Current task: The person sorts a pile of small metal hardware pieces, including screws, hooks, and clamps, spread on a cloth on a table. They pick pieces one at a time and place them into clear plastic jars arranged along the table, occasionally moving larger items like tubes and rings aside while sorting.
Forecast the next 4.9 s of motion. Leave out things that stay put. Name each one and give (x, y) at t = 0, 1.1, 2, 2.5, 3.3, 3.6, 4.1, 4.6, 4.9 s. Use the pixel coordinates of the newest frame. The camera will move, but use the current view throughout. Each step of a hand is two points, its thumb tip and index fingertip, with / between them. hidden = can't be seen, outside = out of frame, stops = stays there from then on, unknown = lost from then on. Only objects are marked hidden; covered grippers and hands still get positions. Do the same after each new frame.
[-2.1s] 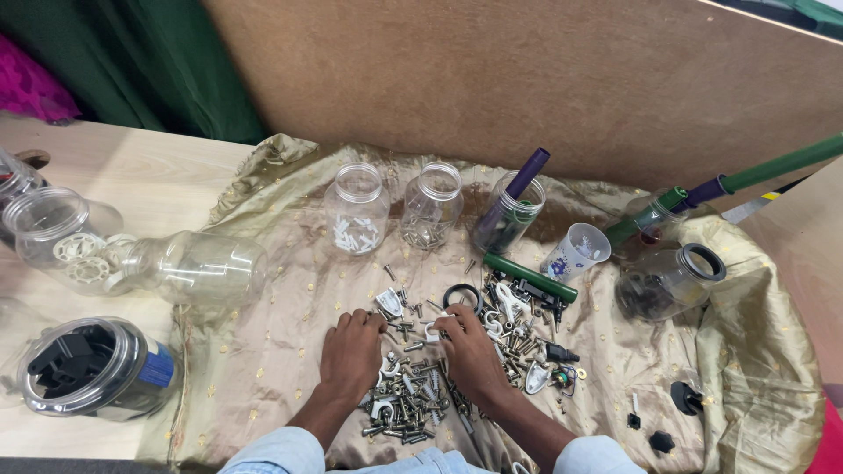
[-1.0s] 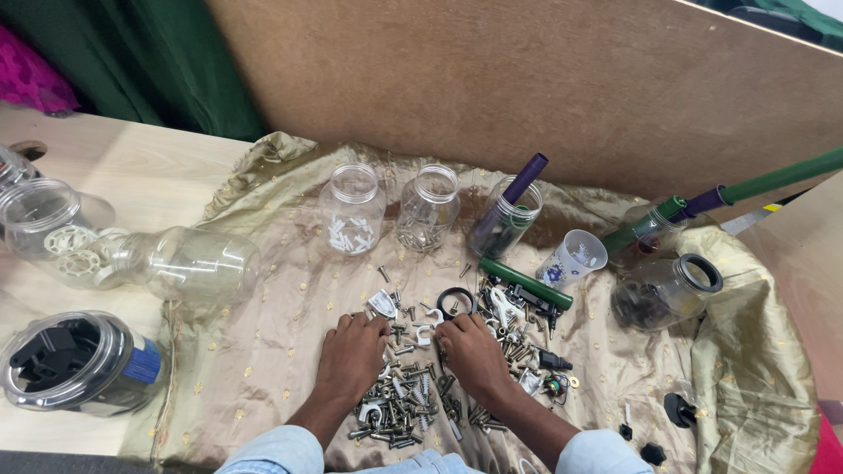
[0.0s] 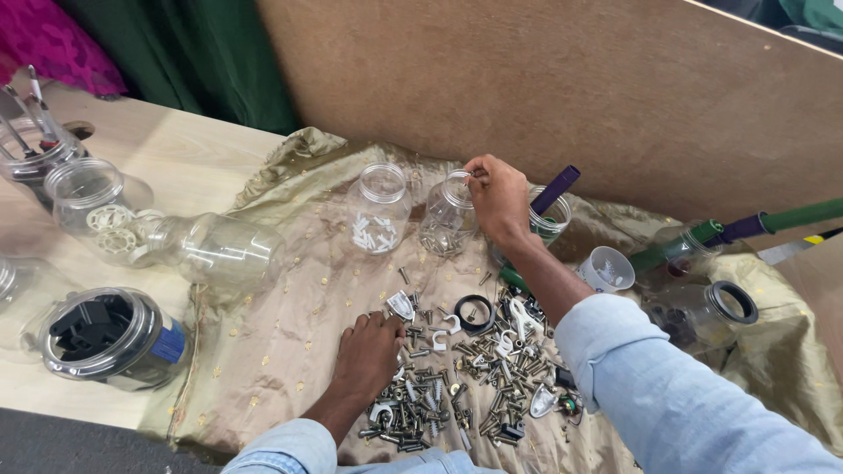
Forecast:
white plastic clip: (439, 341) (440, 344) (482, 315) (492, 303) (541, 204) (527, 221) (507, 246) stops
right hand: (467, 180)/(470, 170) (434, 357)/(433, 331) (488, 323)/(487, 308) (500, 306)/(498, 299) (542, 208)/(546, 199) (545, 212)/(537, 206) (526, 212)/(530, 226) (486, 273)/(483, 265) (433, 363)/(431, 336)

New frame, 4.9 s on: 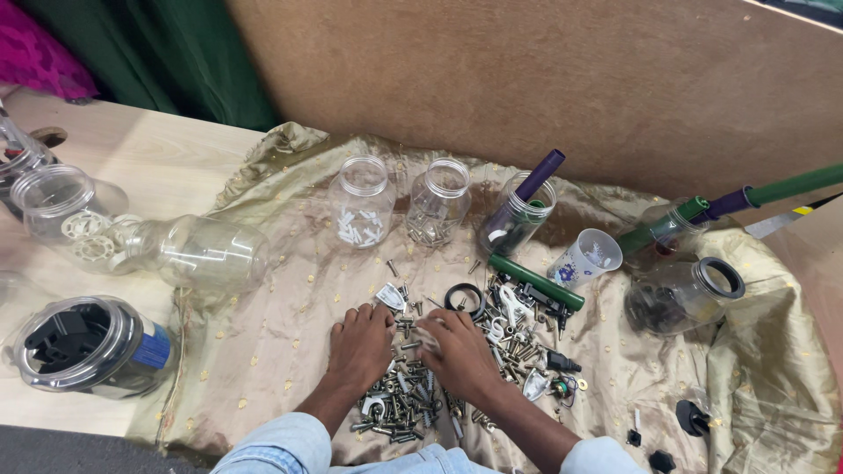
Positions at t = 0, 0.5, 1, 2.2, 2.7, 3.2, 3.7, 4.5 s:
white plastic clip: (449, 316) (460, 313) (471, 309) hidden hidden hidden hidden hidden
left hand: (392, 334)/(386, 322) (392, 331)/(388, 314) (381, 323)/(379, 320) (375, 315)/(369, 307) (361, 319)/(368, 305) (359, 381)/(364, 359) (359, 362)/(358, 342) (342, 355)/(346, 342)
right hand: (423, 353)/(421, 326) (432, 341)/(425, 329) (460, 313)/(457, 294) (416, 342)/(411, 333) (408, 387)/(404, 352) (408, 381)/(401, 375) (377, 363)/(373, 343) (391, 325)/(388, 331)

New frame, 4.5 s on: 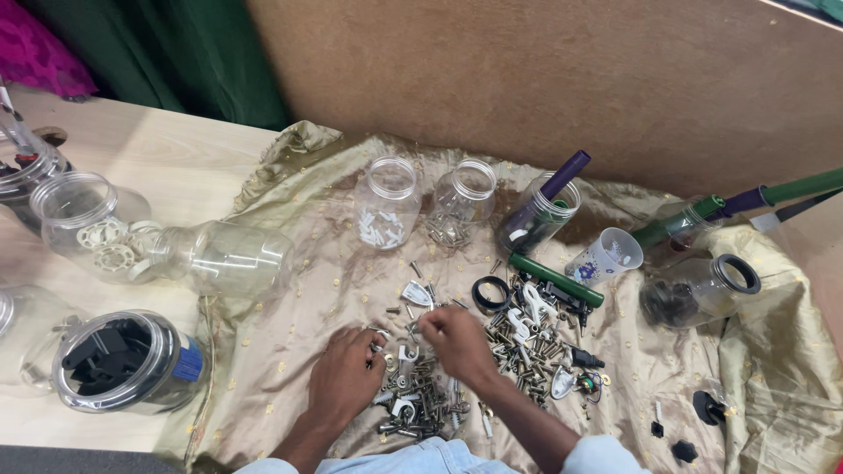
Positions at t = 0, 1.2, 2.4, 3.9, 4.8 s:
white wall plug: hidden hidden hidden (448, 351) (458, 260)
left hand: (378, 357)/(381, 344) (383, 354)/(384, 335) (425, 363)/(410, 349) (427, 356)/(410, 350) (416, 352)/(407, 338)
right hand: (422, 325)/(419, 331) (550, 276)/(546, 270) (479, 364)/(472, 349) (441, 353)/(446, 344) (459, 265)/(456, 254)

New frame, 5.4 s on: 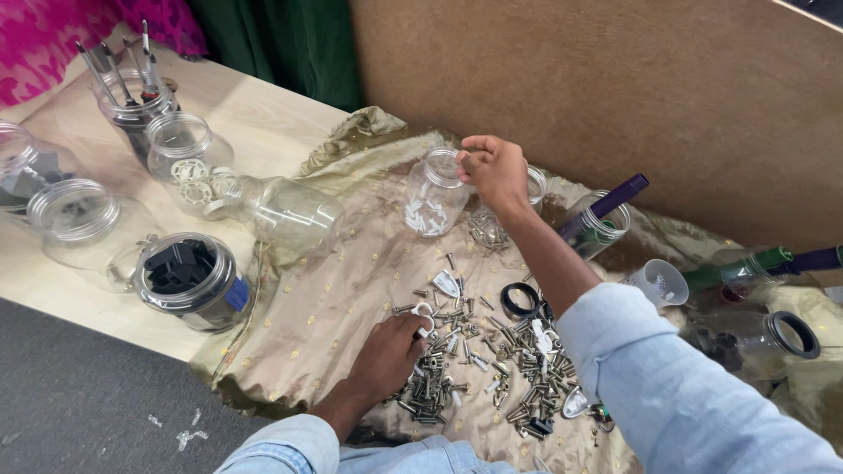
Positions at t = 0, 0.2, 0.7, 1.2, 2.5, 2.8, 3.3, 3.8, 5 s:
left hand: (422, 344)/(425, 326) (421, 342)/(422, 326) (426, 334)/(422, 320) (431, 332)/(426, 320) (421, 332)/(426, 320) (420, 338)/(423, 321) (415, 344)/(421, 319) (409, 350)/(419, 312) (439, 351)/(432, 336)
right hand: (460, 155)/(461, 148) (475, 213)/(468, 209) (509, 340)/(504, 329) (470, 329)/(466, 319) (516, 324)/(515, 320) (461, 389)/(467, 340) (474, 358)/(478, 347) (496, 333)/(492, 325) (491, 375)/(493, 367)

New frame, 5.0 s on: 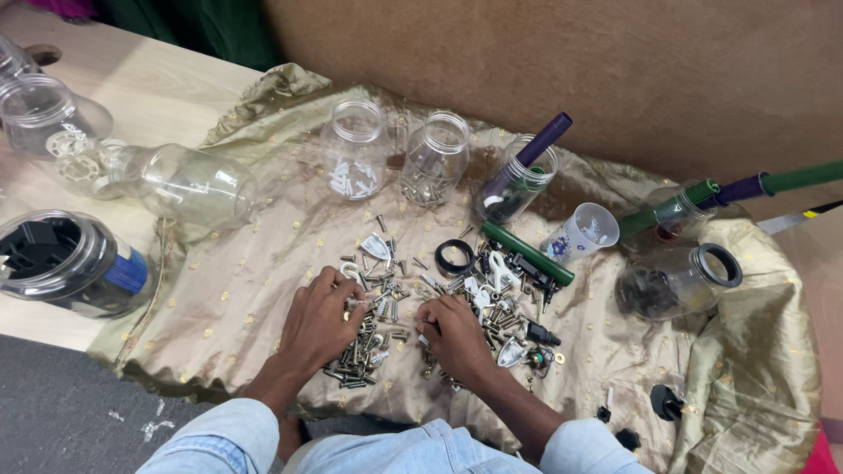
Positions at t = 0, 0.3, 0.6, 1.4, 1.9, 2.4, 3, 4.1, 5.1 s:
white wall plug: (361, 298) (388, 305) hidden hidden (392, 183) (341, 117) hidden hidden hidden
left hand: (365, 308)/(359, 294) (393, 314)/(377, 299) (393, 312)/(386, 300) (407, 309)/(404, 302) (381, 192)/(379, 188) (334, 119)/(330, 119) (345, 125)/(329, 95) (371, 312)/(369, 300) (373, 311)/(370, 297)
right hand: (420, 327)/(422, 319) (426, 330)/(426, 321) (426, 335)/(426, 325) (415, 333)/(417, 322) (410, 328)/(413, 320) (406, 328)/(409, 322) (412, 326)/(411, 322) (460, 352)/(463, 323) (436, 311)/(438, 304)

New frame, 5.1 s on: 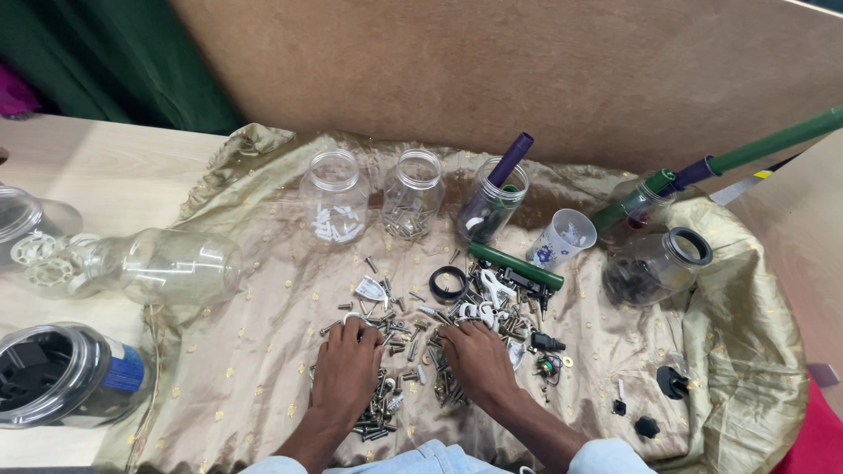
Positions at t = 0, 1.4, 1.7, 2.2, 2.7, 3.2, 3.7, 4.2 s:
long metal screw: hidden (405, 347) (401, 352) (413, 353) (462, 341) (533, 322) (516, 295) (536, 298)
left hand: (383, 352)/(377, 339) (377, 351)/(368, 345) (378, 353)/(370, 352) (382, 354)/(377, 340) (389, 339)/(378, 333) stops
right hand: (445, 340)/(444, 333) (397, 352)/(398, 342) (401, 360)/(398, 347) (417, 363)/(412, 349) (463, 347)/(458, 335) (516, 307)/(510, 298) (519, 300)/(514, 295) (535, 302)/(534, 291)

